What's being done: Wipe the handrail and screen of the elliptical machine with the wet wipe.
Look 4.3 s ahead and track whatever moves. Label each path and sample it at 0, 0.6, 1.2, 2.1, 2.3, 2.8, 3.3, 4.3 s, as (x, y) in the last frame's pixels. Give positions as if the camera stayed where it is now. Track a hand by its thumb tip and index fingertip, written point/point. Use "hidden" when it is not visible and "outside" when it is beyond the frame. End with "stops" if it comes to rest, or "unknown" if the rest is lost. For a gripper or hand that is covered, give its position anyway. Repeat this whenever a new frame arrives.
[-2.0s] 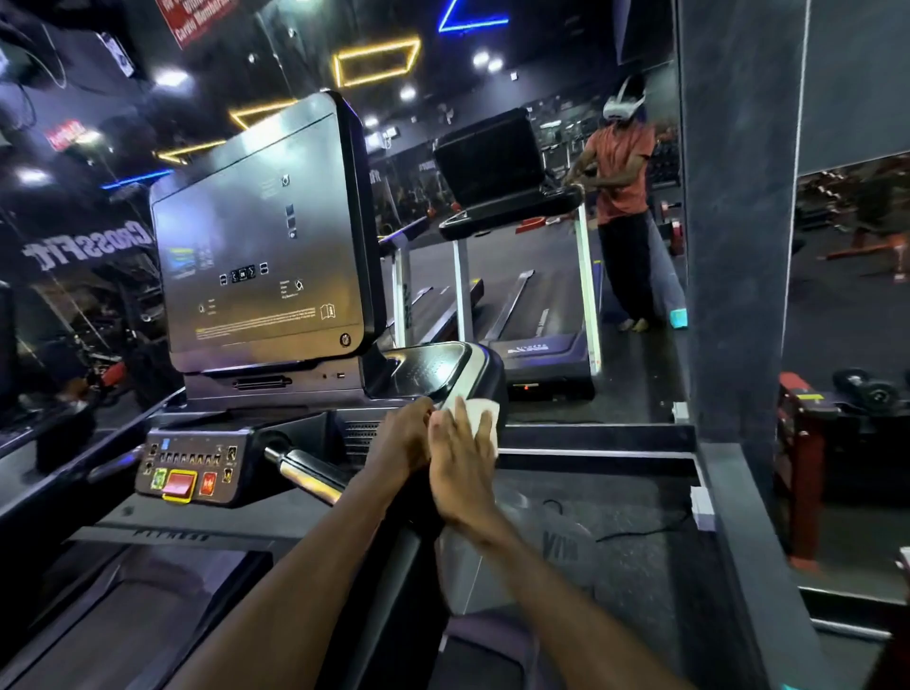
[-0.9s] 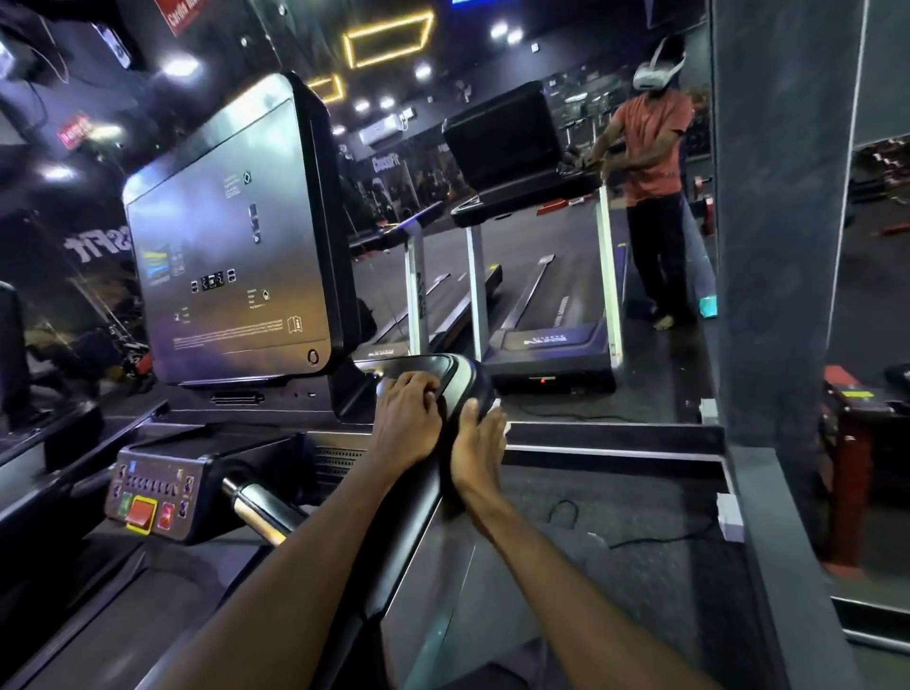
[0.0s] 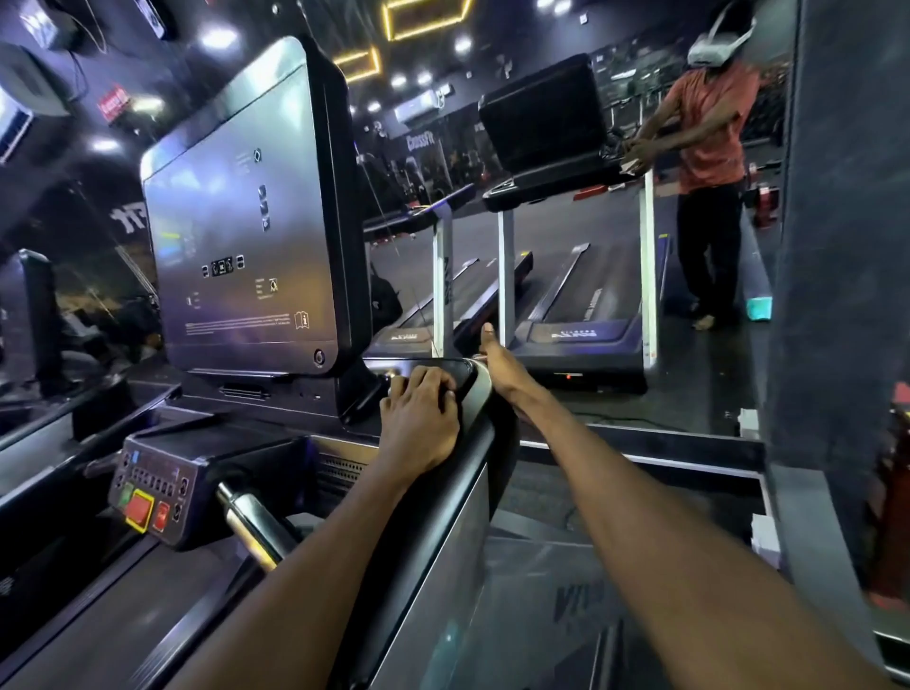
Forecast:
white wet wipe: (481, 357) (335, 445) (61, 610) hidden hidden hidden hidden hidden
left hand: (448, 391)/(452, 389) (429, 419)/(429, 403) (40, 641)/(46, 652) unknown
right hand: (481, 323)/(460, 355) (461, 404)/(469, 379) (79, 625)/(13, 657) unknown

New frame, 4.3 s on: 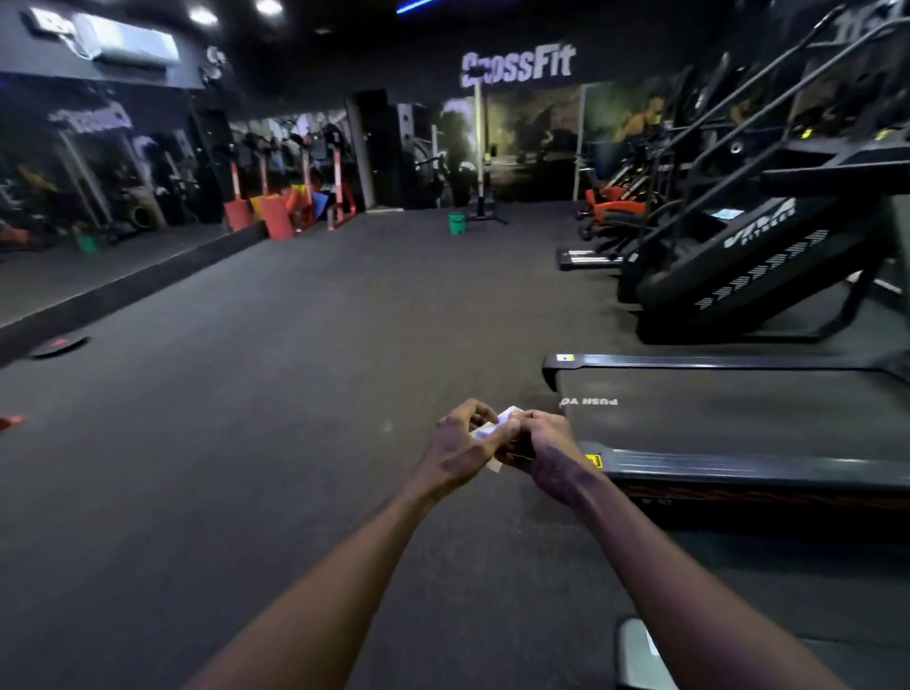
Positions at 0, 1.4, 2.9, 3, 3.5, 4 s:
white wet wipe: (498, 428) (515, 240) (552, 181) (556, 177) (581, 161) (609, 152)
left hand: (515, 426)/(498, 426) (519, 225)/(518, 229) (550, 175)/(550, 178) (554, 173)/(554, 175) (580, 156)/(578, 160) (608, 147)/(606, 150)
right hand: (502, 433)/(500, 428) (523, 222)/(519, 229) (556, 178)/(555, 179) (560, 174)/(560, 175) (586, 159)/(585, 159) (614, 149)/(613, 150)

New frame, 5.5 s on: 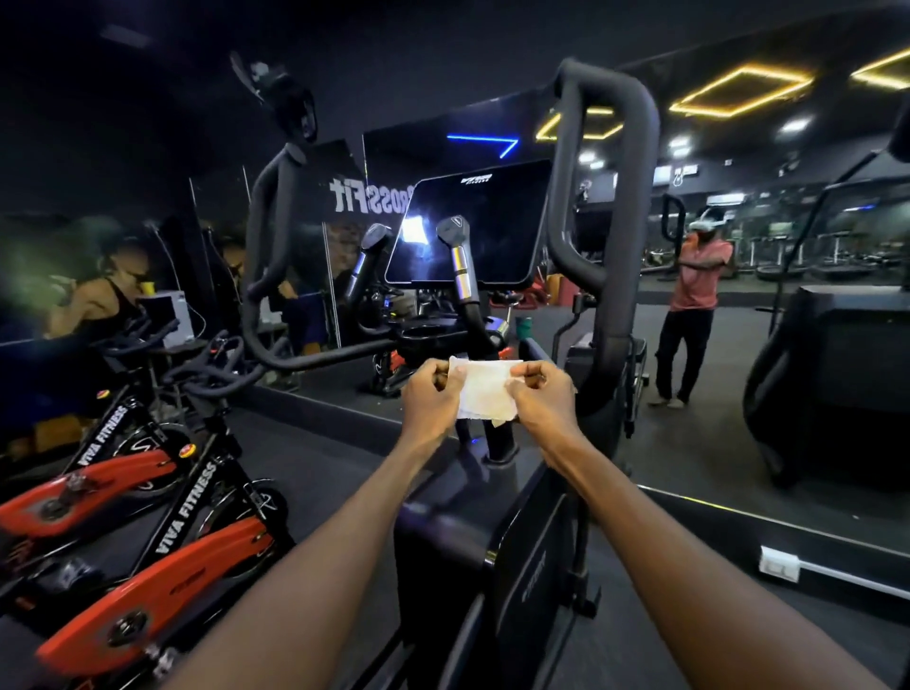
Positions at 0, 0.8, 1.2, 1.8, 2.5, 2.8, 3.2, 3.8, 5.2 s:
white wet wipe: (485, 390) (466, 278) (461, 274) (459, 255) (449, 220) (464, 224) (449, 219) (443, 244) (466, 287)
left hand: (459, 369)/(458, 379) (433, 278)/(448, 292) (433, 246)/(435, 259) (433, 210)/(432, 214) (413, 202)/(427, 215) (408, 214)/(425, 227) (407, 228)/(425, 240) (433, 219)/(443, 223) (444, 207)/(461, 219)
right hand: (512, 389)/(509, 376) (452, 288)/(474, 284) (440, 283)/(479, 267) (436, 270)/(472, 253) (446, 241)/(457, 223) (442, 242)/(447, 220) (428, 250)/(438, 252) (468, 204)/(433, 238) (450, 295)/(481, 278)

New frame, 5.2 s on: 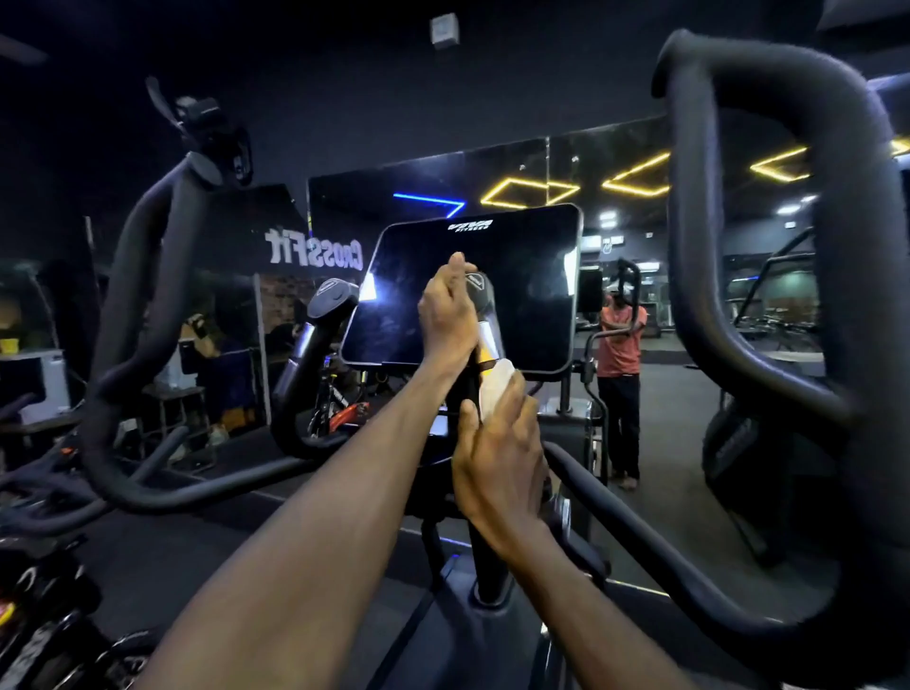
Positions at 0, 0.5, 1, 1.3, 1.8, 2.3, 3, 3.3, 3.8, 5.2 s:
white wet wipe: (495, 387) (524, 454) (537, 453) (497, 481) (530, 491) (503, 461) (487, 432) (519, 430) hidden (769, 297)
left hand: (453, 257)/(476, 275) (441, 282)/(486, 314) (453, 289)/(485, 316) (451, 288)/(485, 318) (448, 286)/(487, 319) (447, 286)/(480, 320) (448, 288)/(477, 323) (449, 290)/(477, 319) (449, 282)/(476, 317) (722, 254)/(715, 245)
right hand: (469, 403)/(517, 372) (506, 445)/(502, 449) (542, 440)/(514, 438) (550, 442)/(511, 448) (556, 458)/(506, 452) (533, 444)/(502, 429) (468, 459)/(521, 410) (496, 427)/(496, 441) (525, 449)/(502, 469) (795, 274)/(796, 284)

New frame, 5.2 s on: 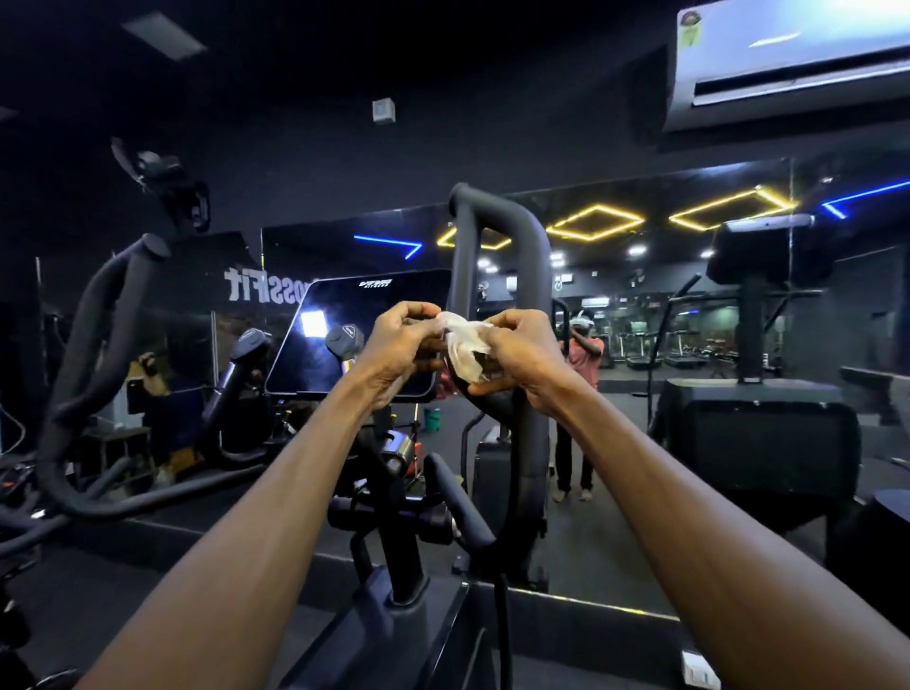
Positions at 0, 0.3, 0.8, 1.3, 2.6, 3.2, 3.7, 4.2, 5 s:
white wet wipe: (466, 346) (459, 314) (470, 286) (472, 268) (474, 209) (460, 227) (452, 233) (435, 312) (464, 389)
left hand: (445, 322)/(444, 317) (443, 328)/(440, 306) (457, 289)/(452, 285) (467, 266)/(456, 287) (467, 190)/(480, 226) (469, 214)/(483, 242) (463, 226)/(478, 252) (459, 308)/(470, 335) (486, 373)/(516, 395)
right hand: (472, 334)/(471, 339) (488, 300)/(481, 317) (487, 304)/(485, 310) (490, 264)/(498, 276) (487, 306)/(494, 317) stops

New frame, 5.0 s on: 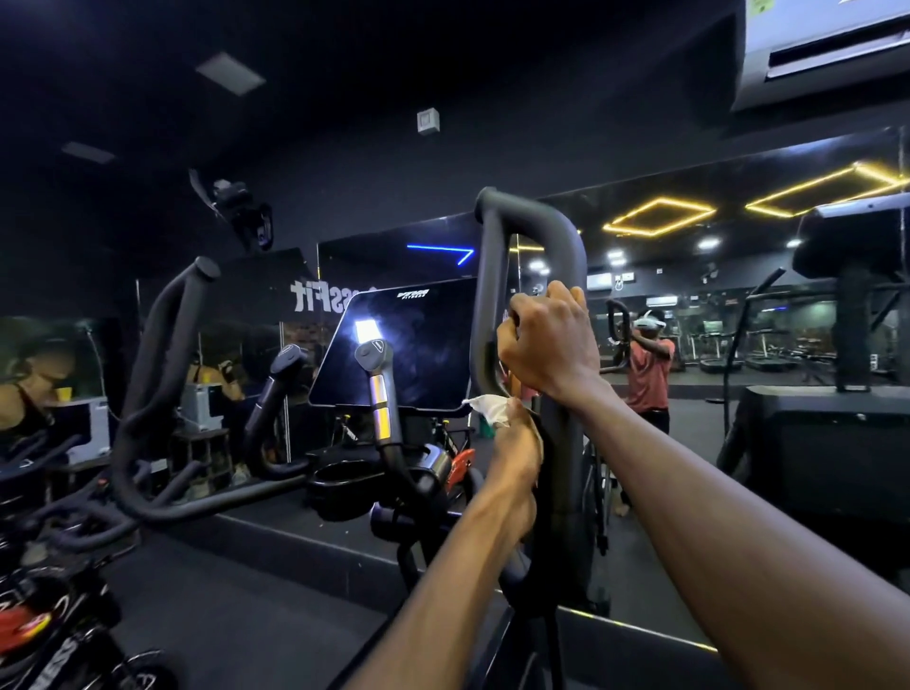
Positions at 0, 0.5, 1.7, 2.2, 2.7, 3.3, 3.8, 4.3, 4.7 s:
white wet wipe: (491, 410) (490, 383) (485, 262) (499, 265) (493, 237) (486, 273) (488, 269) (491, 370) (489, 393)
left hand: (513, 393)/(549, 416) (461, 357)/(499, 376) (476, 263)/(477, 269) (459, 232)/(483, 243) (443, 274)/(466, 286) (436, 294)/(454, 297) (435, 302)/(451, 310) (476, 309)/(506, 336) (482, 321)/(489, 348)
right hand: (516, 323)/(520, 333) (516, 324)/(522, 337) (519, 320)/(518, 332) (520, 248)/(510, 258) (488, 247)/(498, 250) (488, 223)/(492, 230) (474, 263)/(498, 273) (477, 377)/(493, 374) (496, 435)/(503, 388)

